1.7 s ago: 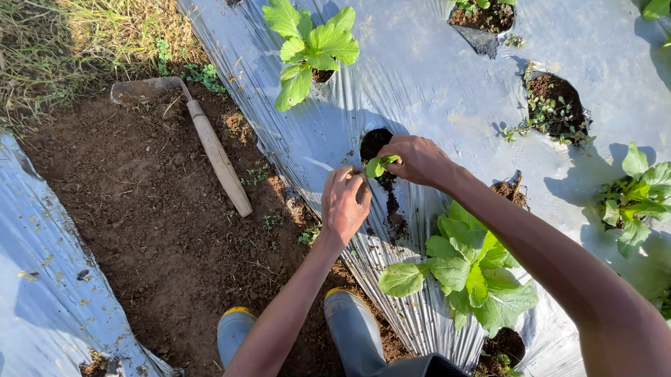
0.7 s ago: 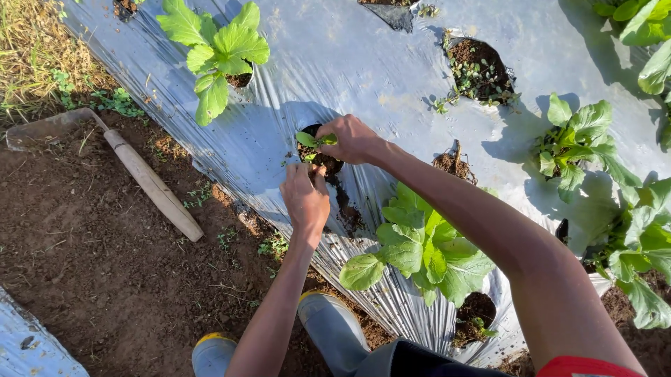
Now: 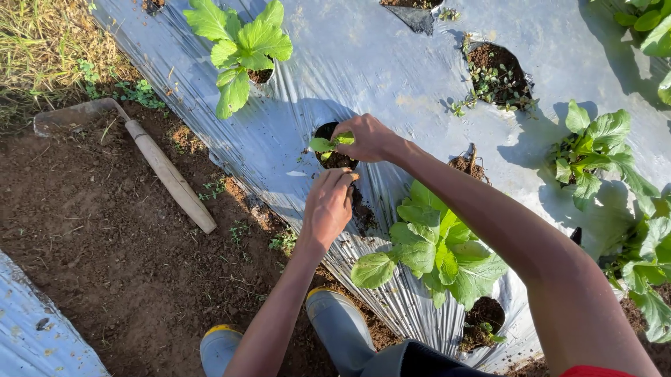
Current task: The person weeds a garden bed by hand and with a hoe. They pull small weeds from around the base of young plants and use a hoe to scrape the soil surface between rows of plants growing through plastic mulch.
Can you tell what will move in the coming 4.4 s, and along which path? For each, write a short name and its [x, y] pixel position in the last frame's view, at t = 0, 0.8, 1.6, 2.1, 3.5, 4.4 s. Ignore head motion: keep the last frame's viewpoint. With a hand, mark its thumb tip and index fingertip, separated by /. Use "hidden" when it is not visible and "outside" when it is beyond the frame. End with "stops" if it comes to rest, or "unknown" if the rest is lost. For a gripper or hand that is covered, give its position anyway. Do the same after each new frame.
small hand hoe with wooden handle: [146, 145] [146, 145] [146, 145] [146, 145] [136, 157] [115, 189]
left hand: [350, 189]/[354, 179] [353, 219]/[348, 210] [311, 234]/[306, 231] [305, 207]/[292, 200] [152, 210]/[159, 214] [62, 174]/[60, 164]
right hand: [337, 145]/[331, 135] [335, 154]/[330, 142] [356, 136]/[357, 130] [347, 146]/[348, 140] [178, 210]/[182, 182] [107, 230]/[124, 224]

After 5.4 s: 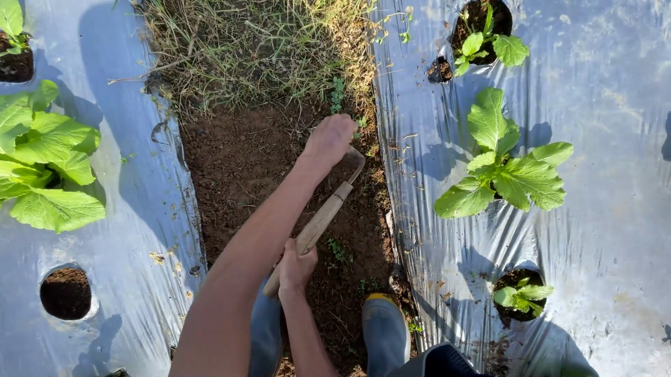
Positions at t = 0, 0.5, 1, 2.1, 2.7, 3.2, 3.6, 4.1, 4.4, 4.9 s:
small hand hoe with wooden handle: [328, 209] [333, 204] [355, 214] [307, 199] [309, 173] [314, 172] [297, 146] [304, 151] [305, 131] [316, 138]
clump of small green weeds: [368, 133] [368, 133] [368, 133] [368, 133] [339, 129] [317, 125] [306, 117] [295, 123] [300, 127] [277, 153]
left hand: [342, 139]/[347, 138] [279, 120]/[278, 105] [359, 153]/[358, 148] [315, 155]/[314, 144] [305, 132]/[301, 106] [300, 138]/[302, 138] [285, 136]/[292, 135] [282, 138]/[289, 139] [294, 149]/[298, 143] [278, 146]/[280, 142]
right hand: [293, 242]/[296, 241] [299, 229]/[307, 229] [321, 240]/[350, 236] [295, 226]/[307, 222] [306, 207]/[314, 209] [316, 177]/[334, 185] [308, 158]/[315, 162] [307, 164]/[332, 155] [301, 151]/[310, 144] [317, 153]/[322, 150]

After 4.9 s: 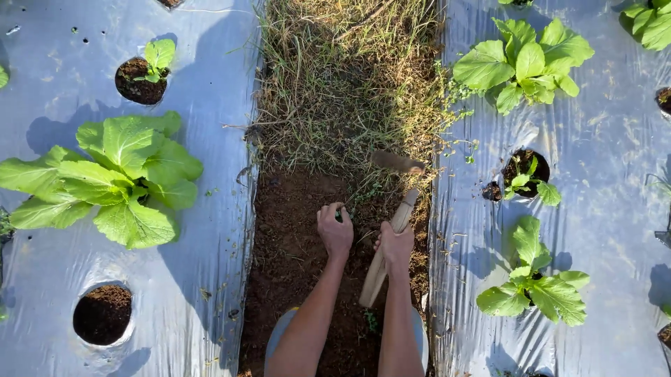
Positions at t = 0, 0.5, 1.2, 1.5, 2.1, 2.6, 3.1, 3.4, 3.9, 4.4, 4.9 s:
small hand hoe with wooden handle: [402, 217] [406, 227] [414, 219] [408, 221] [407, 221] [417, 219] [407, 221] [393, 223] [395, 222] [396, 215] [395, 214]
clump of small green weeds: [343, 214] [346, 205] [380, 195] [380, 195] [380, 195] [380, 195] [380, 195] [377, 197] [364, 205] stops
left hand: [340, 206]/[341, 204] [347, 204]/[342, 193] [364, 194]/[363, 196] [363, 194]/[365, 200] [363, 195]/[365, 202] [364, 196]/[366, 203] [368, 203]/[365, 211] [366, 203]/[366, 207] [350, 193]/[339, 187] [354, 205]/[350, 199] [355, 207]/[351, 199]
right hand: [385, 224]/[387, 222] [389, 237]/[392, 235] [398, 226]/[403, 225] [395, 232]/[398, 232] [391, 233]/[392, 233] [397, 231]/[399, 229] [396, 216]/[395, 227] [382, 224]/[384, 231] [383, 233]/[384, 236] [384, 226]/[387, 226] [383, 224]/[388, 222]

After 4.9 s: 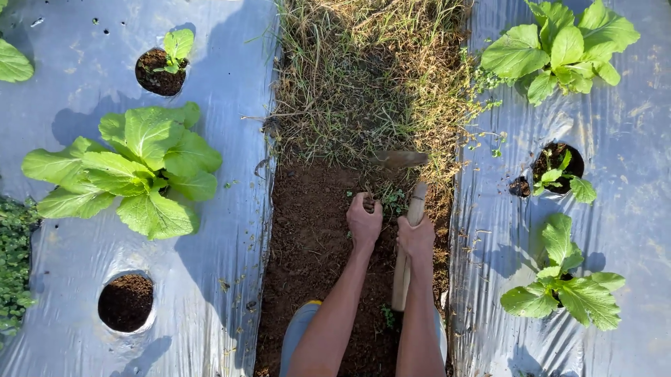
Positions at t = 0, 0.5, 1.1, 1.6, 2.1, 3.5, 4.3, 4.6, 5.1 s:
small hand hoe with wooden handle: [415, 212] [415, 213] [400, 210] [412, 207] [409, 223] [432, 236] [403, 243] [428, 231] [398, 213]
clump of small green weeds: [391, 199] [391, 199] [391, 199] [391, 199] [391, 199] [396, 206] [386, 212] [374, 212] [374, 219]
left hand: [374, 204]/[369, 196] [352, 204]/[350, 203] [349, 201]/[344, 189] [348, 198]/[345, 185] [357, 211]/[356, 199] [388, 211]/[378, 195] [381, 202]/[367, 183] [365, 213]/[359, 197] [368, 222]/[364, 210]
right hand: [403, 222]/[408, 220] [402, 224]/[407, 222] [388, 225]/[400, 216] [398, 220]/[408, 214] [395, 236]/[405, 228] [421, 242]/[423, 243] [396, 259]/[397, 258] [409, 239]/[411, 239] [381, 221]/[385, 221]

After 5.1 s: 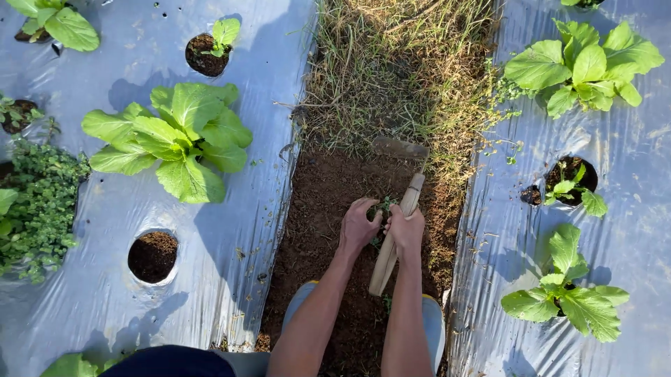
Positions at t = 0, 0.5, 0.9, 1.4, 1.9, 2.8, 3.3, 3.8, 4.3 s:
small hand hoe with wooden handle: [408, 203] [378, 200] [378, 211] [432, 178] [399, 162] [404, 174] [401, 158] [399, 167] [395, 167]
clump of small green weeds: [385, 207] [371, 213] stops
left hand: [378, 210]/[376, 199] [345, 193]/[343, 184] [346, 175]/[345, 172] [351, 157]/[345, 162] [349, 157]/[354, 164] [343, 149]/[343, 158] [353, 157]/[354, 157] stops
right hand: [391, 209]/[394, 211] [368, 208]/[374, 208] [368, 212]/[367, 220] [422, 171]/[411, 184] [383, 172]/[386, 178] [390, 176]/[392, 180] [392, 150]/[389, 159] [388, 162]/[387, 171] [388, 162]/[384, 169]

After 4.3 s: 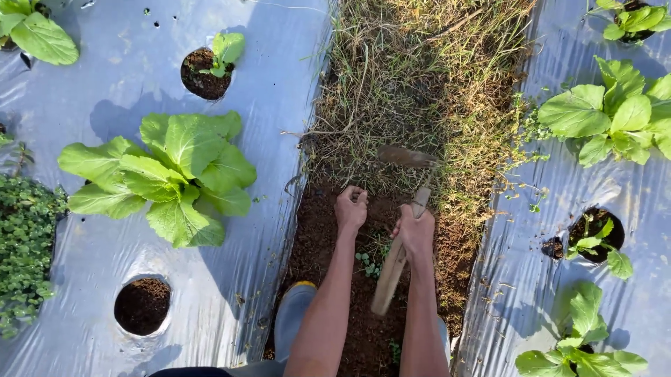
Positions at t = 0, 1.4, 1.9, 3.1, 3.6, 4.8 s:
small hand hoe with wooden handle: [413, 215] [418, 214] [418, 216] [415, 221] [415, 224] [401, 223]
left hand: [361, 192]/[365, 192] [362, 194]/[365, 194] [361, 194]/[364, 193] [344, 197]/[341, 191] [352, 202]/[350, 194] [338, 194]/[339, 186]
right hand: [405, 208]/[401, 217] [405, 213]/[402, 220] [404, 215]/[401, 220] [402, 222]/[401, 228] [403, 226]/[402, 230] [390, 218]/[386, 223]

